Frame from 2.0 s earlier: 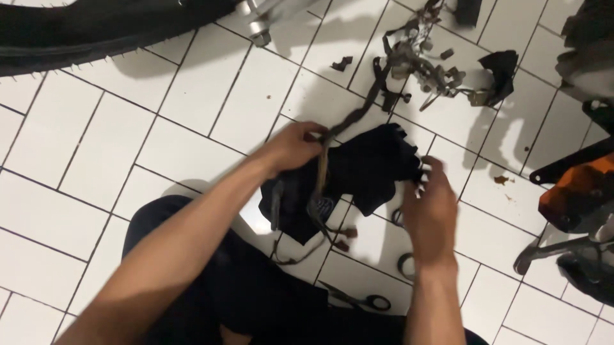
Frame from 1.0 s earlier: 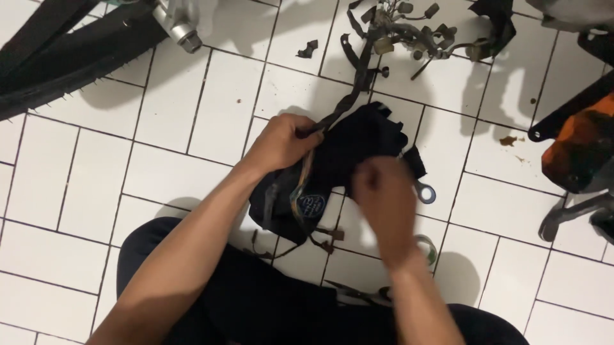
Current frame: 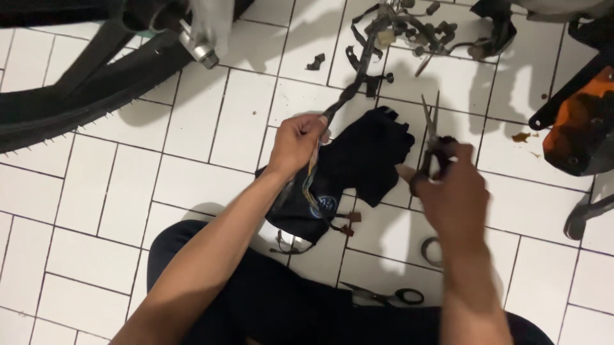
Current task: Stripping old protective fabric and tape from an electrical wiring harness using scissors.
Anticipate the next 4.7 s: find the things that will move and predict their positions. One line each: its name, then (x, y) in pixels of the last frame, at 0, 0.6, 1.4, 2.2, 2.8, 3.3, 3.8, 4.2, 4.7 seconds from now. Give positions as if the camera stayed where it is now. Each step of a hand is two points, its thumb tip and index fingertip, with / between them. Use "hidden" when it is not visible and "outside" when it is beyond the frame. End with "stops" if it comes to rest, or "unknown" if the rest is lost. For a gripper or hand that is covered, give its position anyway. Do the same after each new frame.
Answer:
wiring harness: (333, 111) (337, 117) (375, 138) (376, 114) (369, 108) (362, 109) (359, 106) (355, 107) (345, 108)
scissors with blue-gray handles: (433, 146) (331, 169) (349, 163) (365, 161) (361, 157) (361, 153) (359, 148) (360, 144) (358, 140)
left hand: (324, 119)/(330, 129) (326, 126)/(327, 142) (349, 140)/(341, 152) (384, 91)/(391, 107) (371, 79)/(384, 102) (364, 85)/(376, 101) (359, 86)/(370, 103) (352, 87)/(368, 106) (343, 96)/(359, 112)
right hand: (401, 170)/(443, 156) (325, 168)/(319, 187) (338, 166)/(324, 159) (347, 174)/(337, 174) (338, 175)/(333, 178) (332, 171)/(333, 162) (331, 168)/(332, 167) (331, 164)/(333, 167) (328, 160)/(344, 156)

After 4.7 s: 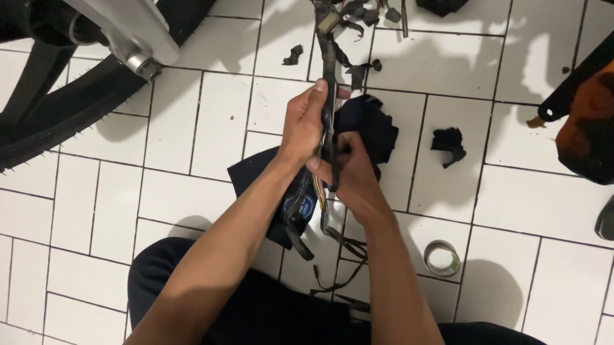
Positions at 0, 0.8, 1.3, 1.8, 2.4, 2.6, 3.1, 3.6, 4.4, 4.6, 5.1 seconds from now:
wiring harness: (329, 98) (334, 97) (341, 94) (335, 98) (339, 100) (327, 67) (319, 57) (319, 70) (340, 87) stops
scissors with blue-gray handles: (332, 142) (334, 135) (337, 125) (381, 181) (320, 205) stops
left hand: (324, 84)/(347, 101) (329, 90)/(337, 116) (333, 97)/(344, 116) (335, 79)/(337, 94) (327, 134)/(345, 88) (308, 87)/(318, 42) (288, 78)/(273, 39) (311, 116)/(317, 105) (324, 138)/(329, 122) (323, 134)/(328, 120) (323, 133)/(327, 116)
right hand: (309, 162)/(331, 153) (317, 144)/(339, 146) (326, 127)/(336, 137) (354, 180)/(377, 165) (317, 196)/(329, 191) (353, 163)/(358, 160) (389, 124)/(380, 138) (336, 154)/(330, 158) (351, 133)/(352, 129) (354, 130)/(352, 130) (349, 130)/(350, 124)

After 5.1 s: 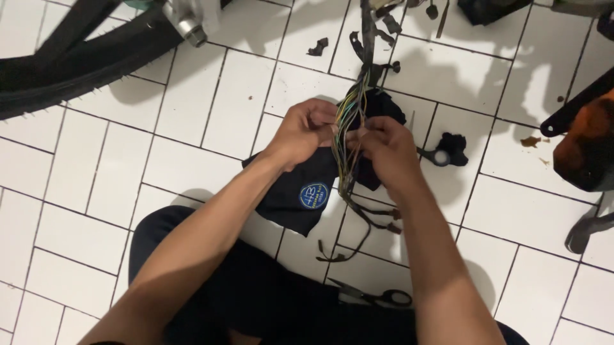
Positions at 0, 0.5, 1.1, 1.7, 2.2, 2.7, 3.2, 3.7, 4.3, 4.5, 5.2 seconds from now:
wiring harness: (361, 90) (359, 89) (354, 91) (357, 97) (355, 96) (352, 95) (354, 99) (351, 95) (350, 96) (349, 94) (362, 79)
left hand: (336, 130)/(341, 115) (335, 139)/(342, 119) (339, 139)/(339, 120) (353, 131)/(347, 126) (350, 126)/(342, 123) (348, 125)/(336, 124) (351, 129)/(338, 128) (344, 121)/(335, 120) (341, 123)/(344, 124) (337, 112)/(334, 120) (331, 107)/(330, 94)
right hand: (363, 129)/(363, 124) (380, 134)/(377, 130) (366, 139)/(368, 123) (363, 144)/(363, 128) (359, 146)/(357, 127) (367, 121)/(368, 110) (365, 130)/(360, 122) (354, 148)/(350, 144) (336, 154)/(336, 146) (329, 140)/(328, 154) (387, 104)/(353, 123)

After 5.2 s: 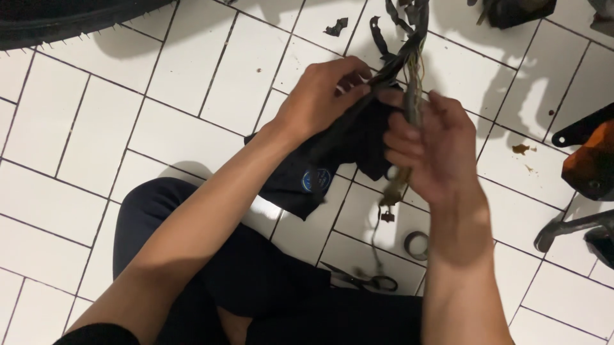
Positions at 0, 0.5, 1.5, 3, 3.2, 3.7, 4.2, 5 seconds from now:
wiring harness: (408, 59) (366, 44) outside (372, 71) (365, 67) (360, 58) (354, 56) (360, 99)
black cloth with blue logo: (336, 149) (336, 149) (309, 170) (342, 132) stops
left hand: (364, 85)/(363, 71) (363, 99)/(352, 95) (354, 42)/(356, 34) (271, 104)/(273, 88) (310, 94)/(291, 66) (355, 70)/(351, 75) (339, 63)/(342, 50) (331, 118)/(347, 102)
right hand: (432, 89)/(393, 105) (426, 95)/(406, 93) (291, 158)/(287, 145) (435, 48)/(422, 30) (415, 47)/(397, 40) (409, 50)/(394, 33) (448, 66)/(437, 61) (415, 105)/(424, 77)

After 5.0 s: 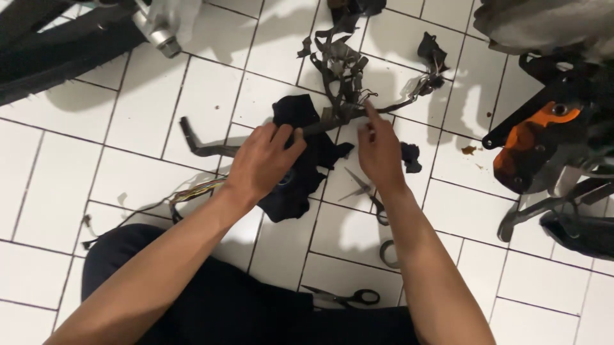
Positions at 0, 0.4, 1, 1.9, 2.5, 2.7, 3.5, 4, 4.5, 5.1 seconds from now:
left hand: (284, 150)/(297, 134) (286, 145)/(297, 134) (280, 146)/(295, 129) (281, 142)/(292, 130) (284, 141)/(294, 129) (285, 137)/(296, 121) (299, 139)/(296, 123) (299, 139)/(297, 124) stops
right hand: (363, 127)/(366, 100) (369, 107)/(381, 106) (374, 107)/(384, 104) (362, 120)/(363, 118) (372, 133)/(384, 127) (357, 162)/(364, 147) (348, 96)/(354, 93) (364, 117)/(373, 113) (353, 132)/(357, 94) (445, 119)/(456, 97)

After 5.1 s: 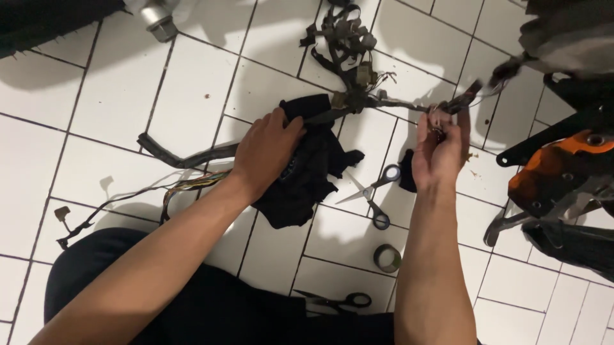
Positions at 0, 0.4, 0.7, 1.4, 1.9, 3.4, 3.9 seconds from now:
wiring harness: (315, 119) (312, 118) (312, 121) (300, 120) (313, 114) (323, 104) (316, 111)
left hand: (300, 133)/(296, 124) (299, 133)/(295, 123) (302, 135)/(295, 120) (288, 139)/(283, 117) (299, 138)/(300, 107) (348, 81)/(338, 104) (337, 101)/(336, 63)
right hand: (446, 123)/(459, 102) (444, 118)/(452, 91) (465, 95)/(456, 93) (373, 164)/(368, 150) (369, 115)/(366, 110) (364, 82)/(359, 80) (359, 83)/(361, 75)

